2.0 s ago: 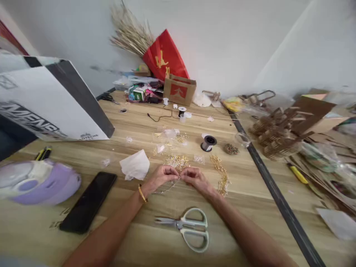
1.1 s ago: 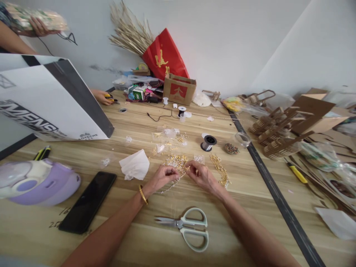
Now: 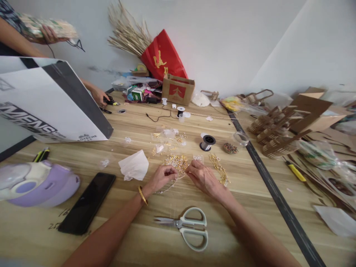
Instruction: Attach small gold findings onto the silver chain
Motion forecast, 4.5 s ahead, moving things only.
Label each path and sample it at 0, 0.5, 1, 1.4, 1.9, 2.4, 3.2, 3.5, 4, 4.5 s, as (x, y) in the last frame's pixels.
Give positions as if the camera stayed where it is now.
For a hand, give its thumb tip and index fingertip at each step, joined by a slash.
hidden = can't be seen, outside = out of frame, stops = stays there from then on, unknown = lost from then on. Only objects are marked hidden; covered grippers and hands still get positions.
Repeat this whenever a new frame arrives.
right hand: (188, 172)/(189, 177) (188, 172)/(189, 177) (185, 175)/(182, 175) (183, 174)/(182, 176) (182, 176)/(182, 177) (185, 173)/(182, 171) (183, 176)/(180, 176) (181, 177)/(178, 178) (183, 176)/(177, 174) (183, 177)/(181, 178)

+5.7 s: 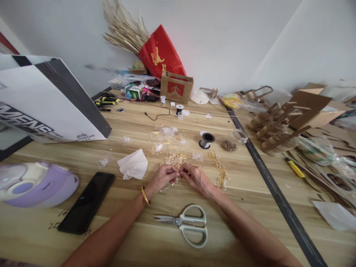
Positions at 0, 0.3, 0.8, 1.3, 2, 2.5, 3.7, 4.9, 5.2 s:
right hand: (182, 173)/(180, 175) (181, 172)/(180, 175) (182, 173)/(181, 176) (184, 173)/(182, 174) (187, 173)/(184, 175) (186, 173)/(184, 175) (186, 173)/(185, 176) (192, 175)/(191, 177) (188, 174)/(188, 176)

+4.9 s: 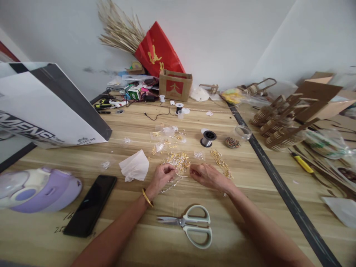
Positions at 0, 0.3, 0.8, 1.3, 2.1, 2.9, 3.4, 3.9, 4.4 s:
right hand: (194, 174)/(193, 177) (190, 174)/(190, 176) (185, 173)/(185, 175) (189, 168)/(185, 164) (182, 175)/(182, 174) (177, 177)/(181, 176) (180, 175)/(181, 177) stops

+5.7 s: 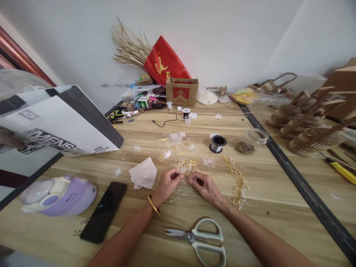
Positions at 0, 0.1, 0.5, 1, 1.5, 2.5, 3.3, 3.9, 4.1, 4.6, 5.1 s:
left hand: (184, 176)/(183, 180) (180, 171)/(179, 175) (168, 159)/(168, 158) (167, 157)/(169, 160) (165, 159)/(168, 159) (168, 159)/(165, 157) (166, 155)/(165, 158) (165, 154)/(163, 146) (167, 154)/(168, 152) (176, 162)/(177, 164) (176, 160)/(176, 163)

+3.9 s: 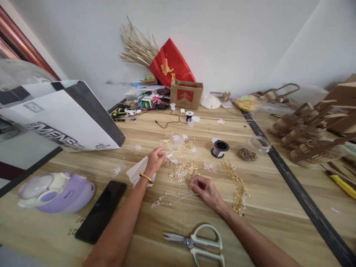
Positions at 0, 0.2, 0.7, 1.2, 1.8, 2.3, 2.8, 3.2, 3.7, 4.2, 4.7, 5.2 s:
left hand: (167, 155)/(165, 147) (169, 156)/(170, 154) (178, 164)/(179, 167) (177, 162)/(178, 165) (177, 159)/(177, 160) (182, 167)/(181, 165) (185, 176)/(182, 176) (187, 183)/(187, 182) (187, 186)/(187, 184) (184, 180)/(184, 179) (187, 183)/(185, 180) (186, 181)/(187, 179)

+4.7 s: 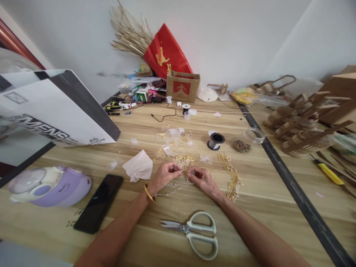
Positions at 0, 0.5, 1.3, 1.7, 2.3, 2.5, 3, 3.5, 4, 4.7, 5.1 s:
left hand: (183, 174)/(181, 172) (182, 173)/(183, 171) (184, 173)/(185, 170) (184, 173)/(185, 170) (183, 173)/(185, 171) (184, 173)/(185, 172) (183, 175)/(185, 173) (183, 176)/(186, 174) (184, 176)/(186, 175) (184, 177)/(186, 178) (185, 177)/(186, 178)

